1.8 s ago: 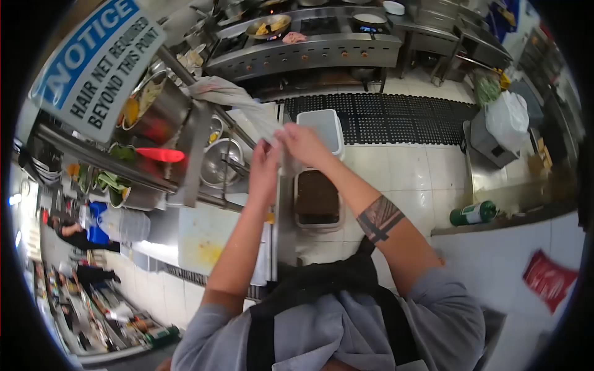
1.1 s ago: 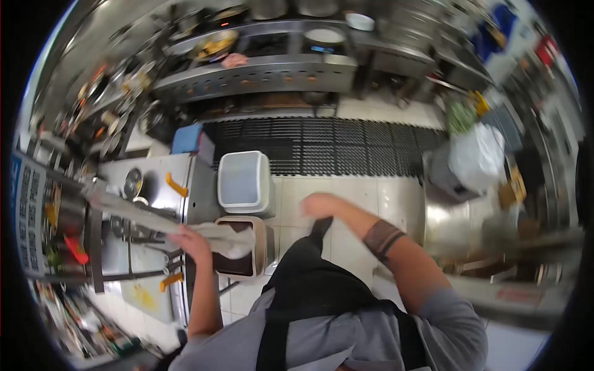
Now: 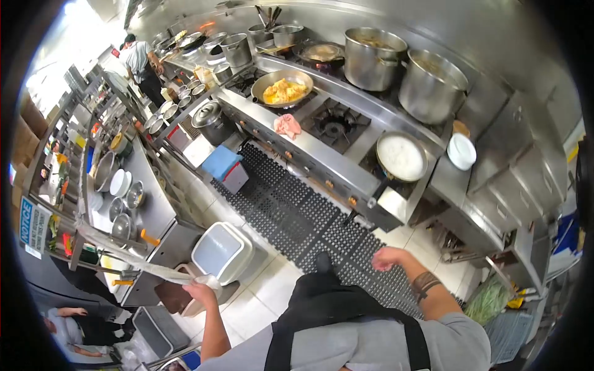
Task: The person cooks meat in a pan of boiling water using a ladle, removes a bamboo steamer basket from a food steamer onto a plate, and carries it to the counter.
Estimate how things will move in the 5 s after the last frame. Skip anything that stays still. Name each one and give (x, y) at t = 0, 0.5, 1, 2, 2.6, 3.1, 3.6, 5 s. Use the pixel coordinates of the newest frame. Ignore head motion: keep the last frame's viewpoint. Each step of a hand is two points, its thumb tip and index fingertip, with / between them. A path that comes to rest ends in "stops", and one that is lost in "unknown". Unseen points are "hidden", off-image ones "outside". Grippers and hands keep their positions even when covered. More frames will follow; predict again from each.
long white towel: (141, 264) (134, 256) (152, 230) hidden hidden hidden (139, 197) (139, 197)
pink cloth: (288, 125) (288, 125) (288, 125) (288, 125) (288, 125) (288, 125) (288, 125) (289, 54)
wire mesh skimmer: (323, 52) (323, 52) (323, 52) (301, 41) (292, 35) hidden hidden (296, 34)
left hand: (190, 280)/(187, 281) (195, 270)/(187, 276) (196, 229)/(196, 236) (184, 134)/(183, 140) (186, 158)/(185, 163) (196, 179)/(197, 179) (204, 172)/(205, 176) (197, 160)/(197, 165)
right hand: (374, 264)/(376, 268) (315, 155)/(315, 158) (324, 57)/(326, 60) (298, 48)/(297, 48) (284, 42)/(283, 45) (254, 59)/(257, 62) (265, 119)/(264, 113) (289, 43)/(286, 43)

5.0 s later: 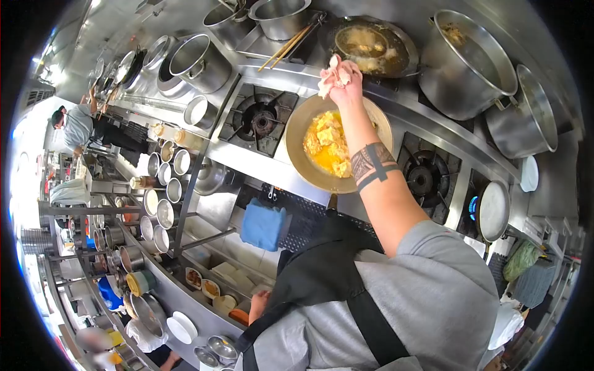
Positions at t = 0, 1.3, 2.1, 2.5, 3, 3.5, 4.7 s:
pink cloth: (337, 74) (360, 94) (364, 84) (314, 41) (277, 23) (281, 22) (321, 225)
wire mesh skimmer: (361, 42) (352, 30) (362, 32) outside outside (262, 14) (145, 228)
fried tofu cubes: hidden (350, 24) (359, 27) outside outside (252, 24) (152, 340)
left hand: (268, 291)/(269, 291) (273, 286)/(273, 287) (273, 286)/(273, 289) (278, 293)/(278, 295) (297, 312)/(300, 315) (293, 307)/(296, 309) (306, 314)/(309, 314)
right hand: (347, 62)/(341, 63) (356, 84)/(353, 85) (361, 71)/(358, 71) (307, 31)/(307, 28) (266, 13)/(264, 13) (273, 30)/(275, 32) (303, 289)/(282, 268)

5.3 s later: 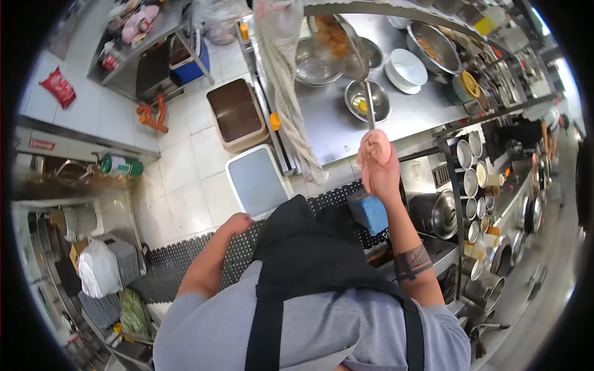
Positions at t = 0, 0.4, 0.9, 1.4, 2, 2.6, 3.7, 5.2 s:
pink cloth: (374, 153) (379, 131) (365, 131) (407, 203) outside outside outside (376, 299)
wire mesh skimmer: (340, 45) (327, 39) (325, 50) (416, 97) outside outside outside (455, 352)
fried tofu cubes: (330, 35) (330, 28) (314, 67) stops
fried meat pieces: outside outside outside outside outside outside outside (458, 352)
left hand: (252, 226)/(249, 227) (257, 270)/(258, 276) (277, 265)/(277, 270) (270, 231)/(266, 230) (346, 203)/(340, 200) (356, 228)/(350, 223) (354, 222)/(350, 216) (375, 289)/(377, 280)
right hand: (368, 153)/(373, 144) (376, 133)/(386, 122) (367, 124)/(366, 118) (413, 205)/(406, 211) outside outside outside (388, 301)/(385, 288)

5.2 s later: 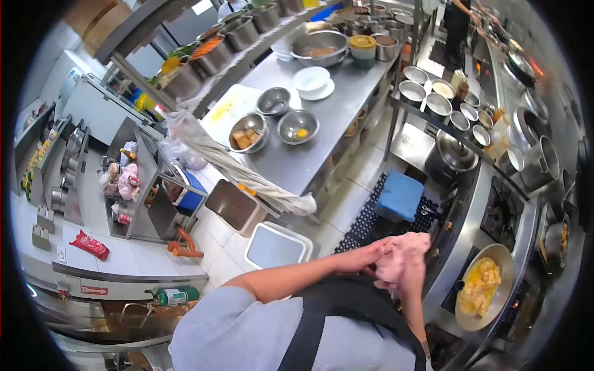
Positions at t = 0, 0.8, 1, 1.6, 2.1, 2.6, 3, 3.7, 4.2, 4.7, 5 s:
pink cloth: (401, 258) (548, 264) (560, 259) (564, 240) (562, 244) (560, 248) (562, 248) (569, 239) (365, 162) (296, 116) (289, 112)
wire mesh skimmer: (561, 241) (561, 241) (566, 240) (565, 231) (567, 234) (564, 235) (565, 234) (569, 176) (342, 111) (291, 87) (282, 88)
fried meat pieces: (563, 237) (563, 237) (568, 238) (568, 229) (570, 231) (567, 232) (567, 232) (564, 158) (317, 105) (279, 92) (274, 103)
left hand: (383, 248)/(392, 242) (402, 242)/(399, 241) (382, 245)/(372, 245) (346, 249)/(336, 253) (341, 248)/(331, 253) (342, 251)/(333, 255) (338, 242)/(330, 246) (341, 220)/(334, 222) (294, 191)/(292, 175) stops
right hand: (411, 252)/(405, 244) (555, 270)/(553, 268) (570, 260)/(566, 252) (572, 239)/(568, 243) (569, 240)/(568, 243) (567, 242)/(566, 246) (568, 245)/(568, 246) (575, 232)/(571, 235) (366, 142)/(359, 139) (295, 118)/(295, 116) (286, 118)/(288, 115)

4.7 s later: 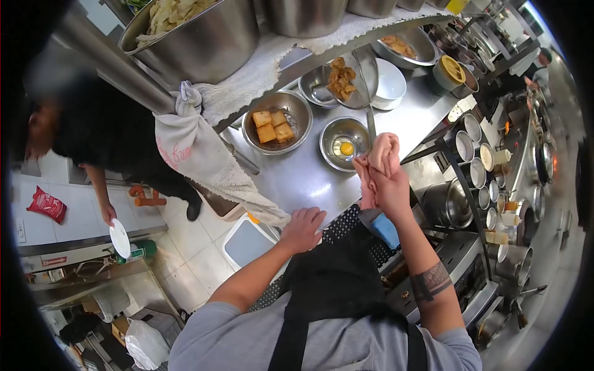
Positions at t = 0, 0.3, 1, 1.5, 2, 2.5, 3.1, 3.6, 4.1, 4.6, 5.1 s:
long white towel: (218, 172) (218, 172) (218, 172) (218, 172) (218, 172) (222, 179) (248, 156) (246, 177) (231, 202) (221, 208) (177, 180)
pink cloth: (377, 163) (369, 150) (448, 273) (485, 352) (498, 330) (498, 347) outside outside outside outside (161, 251)
wire mesh skimmer: (354, 74) (342, 69) (466, 165) (517, 339) (506, 325) hidden hidden hidden hidden hidden hidden
fried meat pieces: (341, 79) (327, 89) stops
left hand: (321, 233)/(325, 212) (322, 233)/(324, 212) (327, 237)/(331, 219) (345, 250)/(351, 246) (347, 278)/(344, 272) (294, 272)/(294, 268) (254, 265)/(256, 262) (239, 282)/(241, 278) (219, 295)/(224, 291) (204, 284)/(208, 279) (167, 215)/(171, 214)
right hand: (375, 169)/(373, 159) (362, 160)/(363, 151) (451, 272)/(448, 248) (487, 354)/(490, 350) (504, 331)/(506, 323) (506, 346)/(509, 337) outside outside outside outside/(248, 369) (164, 262)/(168, 261)

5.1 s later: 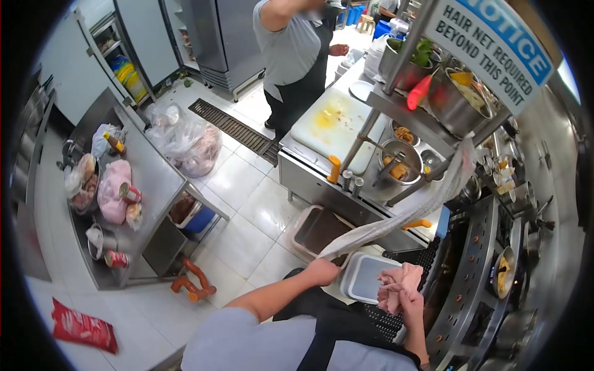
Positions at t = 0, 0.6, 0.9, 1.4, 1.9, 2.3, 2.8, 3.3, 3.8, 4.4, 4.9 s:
long white towel: (418, 206) (396, 202) (391, 190) (397, 217) (399, 240) (418, 199) (418, 199) (418, 199) hidden hidden hidden
pink cloth: (398, 285) (391, 311) (392, 362) (440, 368) (468, 337) (489, 281) (483, 260) (462, 218) (470, 223) hidden hidden
left hand: (329, 276)/(331, 274) (325, 262)/(323, 259) (333, 271)/(331, 265) (371, 309)/(367, 299) (382, 312)/(374, 307) (458, 261)/(454, 261) (479, 263)/(483, 254) (454, 227)/(452, 217) (471, 263)/(471, 259) (466, 334)/(466, 332) outside
right hand: (403, 293)/(397, 294) (378, 319)/(379, 317) (383, 361)/(380, 360) (432, 367)/(433, 367) (464, 328)/(470, 332) (483, 285)/(488, 278) (482, 267)/(479, 263) (482, 262)/(475, 263) (483, 288)/(479, 289) outside outside

